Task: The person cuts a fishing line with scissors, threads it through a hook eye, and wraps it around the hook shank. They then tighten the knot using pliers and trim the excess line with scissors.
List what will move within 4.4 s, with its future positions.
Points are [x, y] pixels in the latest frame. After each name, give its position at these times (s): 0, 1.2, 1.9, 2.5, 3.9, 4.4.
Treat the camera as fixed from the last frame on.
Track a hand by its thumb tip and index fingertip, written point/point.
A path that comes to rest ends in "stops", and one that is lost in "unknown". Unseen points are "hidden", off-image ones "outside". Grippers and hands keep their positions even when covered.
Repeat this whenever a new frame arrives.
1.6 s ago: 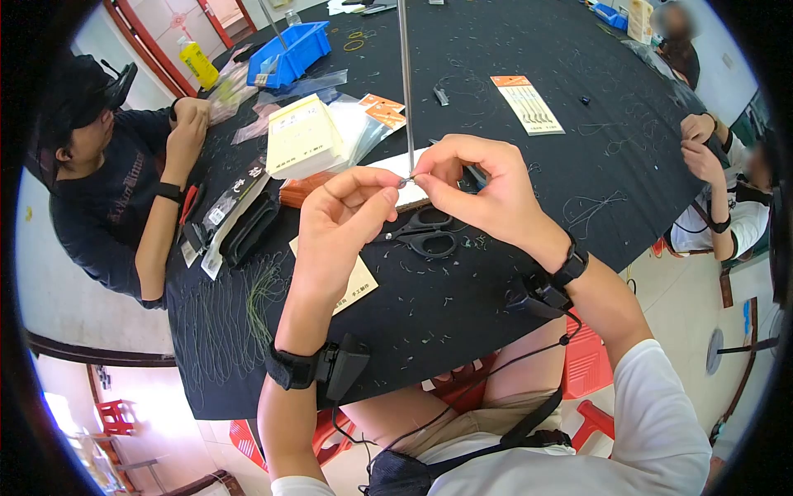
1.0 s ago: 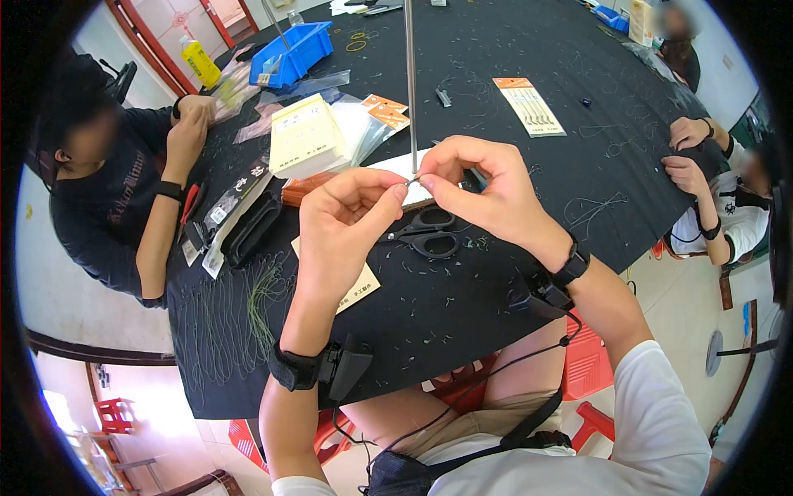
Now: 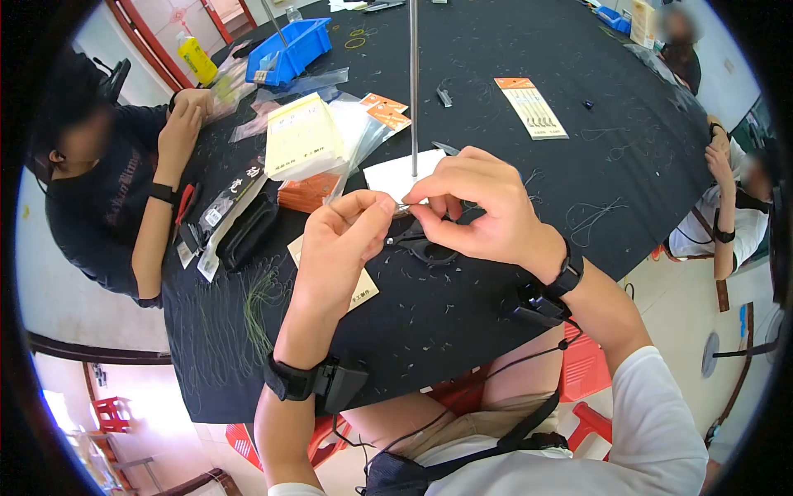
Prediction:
small fishing hook with line: [401, 206] [403, 207] [408, 202] [406, 208] [340, 177] [325, 176]
black pliers with blue-tipped handles: [456, 154] [456, 154] hidden hidden [476, 196] [393, 181]
left hand: [386, 201]/[396, 206] [388, 203]/[397, 206] [392, 209]/[397, 200] [391, 208]/[396, 207] [331, 184]/[337, 183] [313, 181]/[315, 181]
right hand: [419, 213]/[421, 206] [417, 219]/[420, 203] [423, 208]/[427, 199] [420, 213]/[423, 204] [518, 166]/[524, 228] [430, 220]/[444, 206]

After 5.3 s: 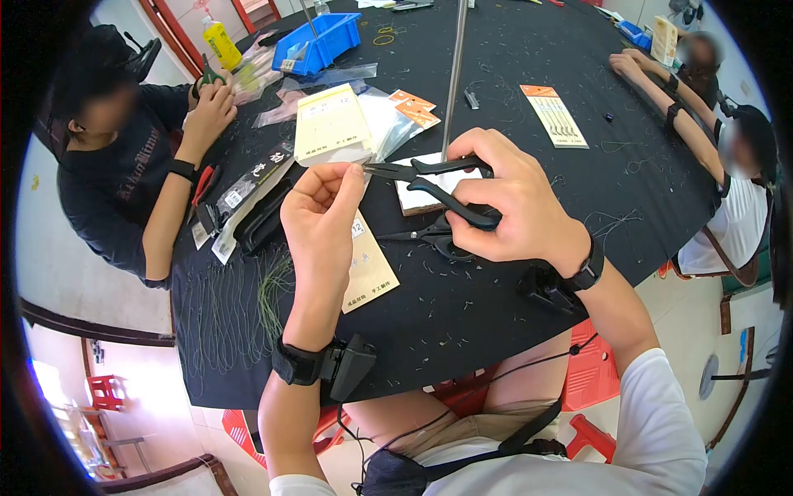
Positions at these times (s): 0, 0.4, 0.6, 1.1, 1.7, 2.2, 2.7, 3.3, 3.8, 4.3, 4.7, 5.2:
black pliers with blue-tipped handles: [430, 179] [430, 177] [429, 177] [429, 181] [470, 140] [528, 169] [512, 172] [524, 176] stops
black scissors: [434, 237] [434, 237] [434, 237] [434, 237] [434, 237] [434, 237] [434, 237] [434, 231] [444, 156] [422, 185] [421, 183] [432, 201]
right hand: [461, 218]/[472, 204] [457, 214]/[466, 199] [459, 218]/[469, 202] [460, 220]/[473, 205] [494, 193]/[503, 176] [540, 188]/[552, 183] [526, 190]/[535, 179] [457, 239]/[462, 218] [454, 200]/[455, 178] [446, 215]/[456, 193] [448, 216]/[448, 191] [439, 234]/[440, 209]

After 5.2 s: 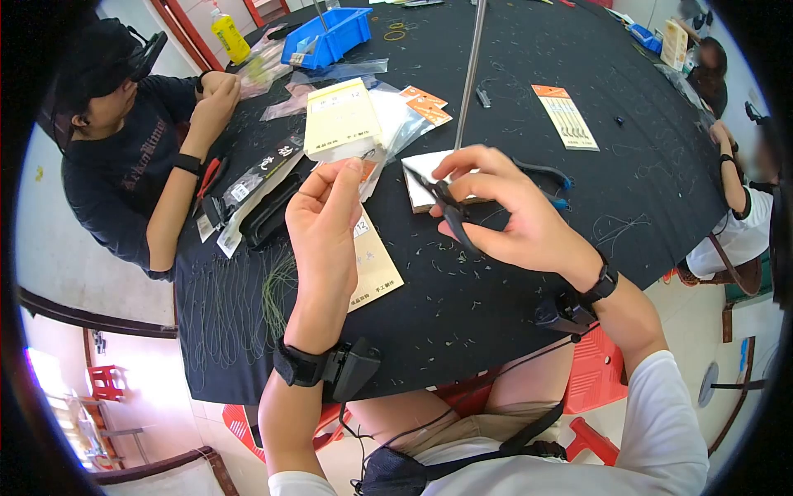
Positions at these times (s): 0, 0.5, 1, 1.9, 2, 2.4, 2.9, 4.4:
black scissors: [444, 200] [433, 188] [433, 186] [434, 186] [434, 187] [434, 188] [435, 190] [433, 196]
right hand: [451, 234]/[452, 209] [450, 234]/[476, 207] [456, 222]/[477, 199] [458, 221]/[476, 198] [457, 221]/[476, 198] [459, 222]/[476, 198] [460, 224]/[477, 204] [455, 230]/[478, 214]

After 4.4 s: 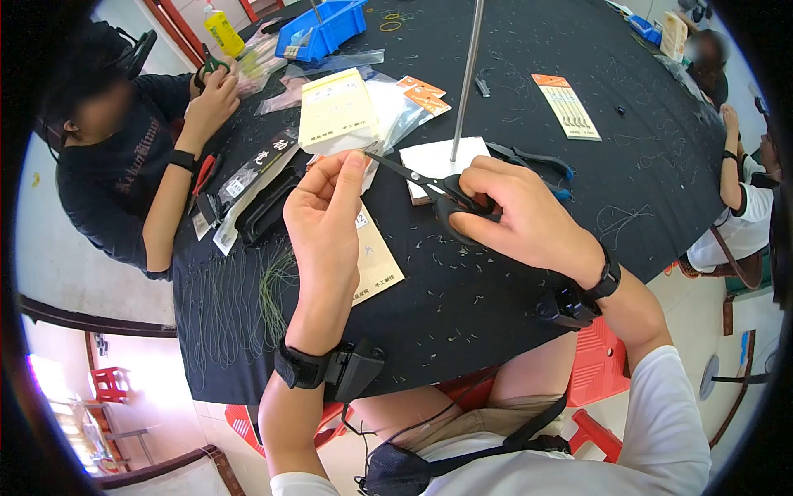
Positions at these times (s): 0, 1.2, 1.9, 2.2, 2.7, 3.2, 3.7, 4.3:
left hand: [354, 155]/[360, 154] [351, 156]/[361, 172] [353, 159]/[366, 166] [353, 158]/[366, 166] [355, 159]/[367, 167] [356, 161]/[368, 164] [351, 156]/[365, 168] [352, 157]/[362, 169]
right hand: [457, 223]/[480, 205] [446, 229]/[471, 225] [454, 227]/[475, 209] [459, 221]/[476, 202] [459, 223]/[476, 201] [460, 222]/[476, 201] [454, 226]/[479, 210] [456, 225]/[480, 206]

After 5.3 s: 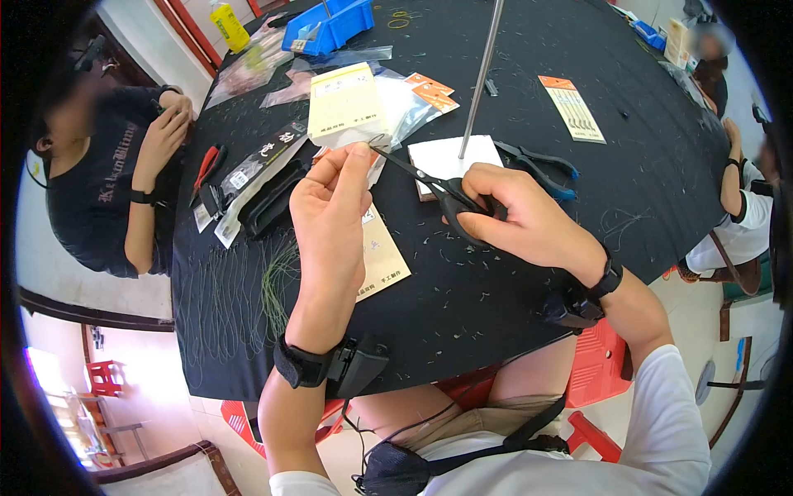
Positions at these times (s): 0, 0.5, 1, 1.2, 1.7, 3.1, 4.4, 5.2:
black scissors: [440, 188] [442, 178] [441, 179] [440, 180] [441, 179] [441, 181] [441, 182] [456, 164]
right hand: [459, 227]/[487, 213] [466, 217]/[491, 200] [466, 220]/[489, 199] [467, 219]/[487, 197] [469, 218]/[487, 194] [465, 220]/[487, 201] [467, 220]/[489, 204] [470, 205]/[498, 194]

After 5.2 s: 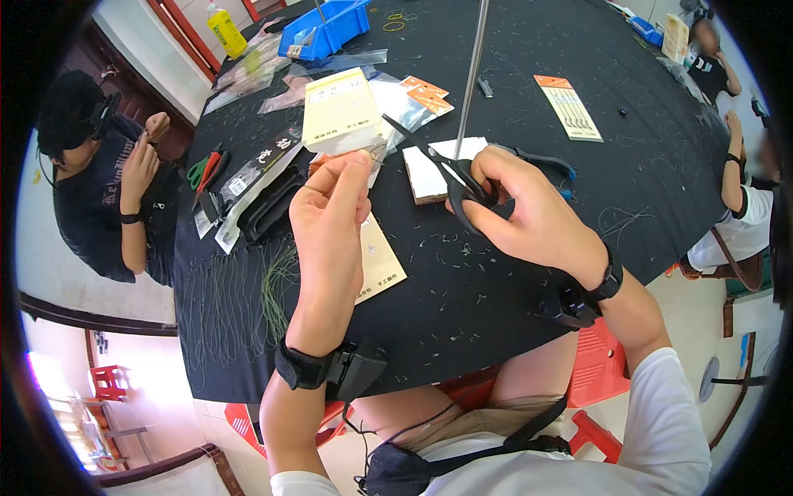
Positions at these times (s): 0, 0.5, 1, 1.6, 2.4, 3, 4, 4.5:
black scissors: [447, 169] [436, 176] [436, 177] [436, 179] [436, 181] [437, 183] stops
right hand: [462, 209]/[490, 197] [461, 220]/[481, 192] [461, 219]/[477, 191] [462, 217]/[478, 193] [462, 221]/[479, 196] [463, 221]/[479, 202] [463, 222]/[487, 208] [464, 225]/[491, 214]

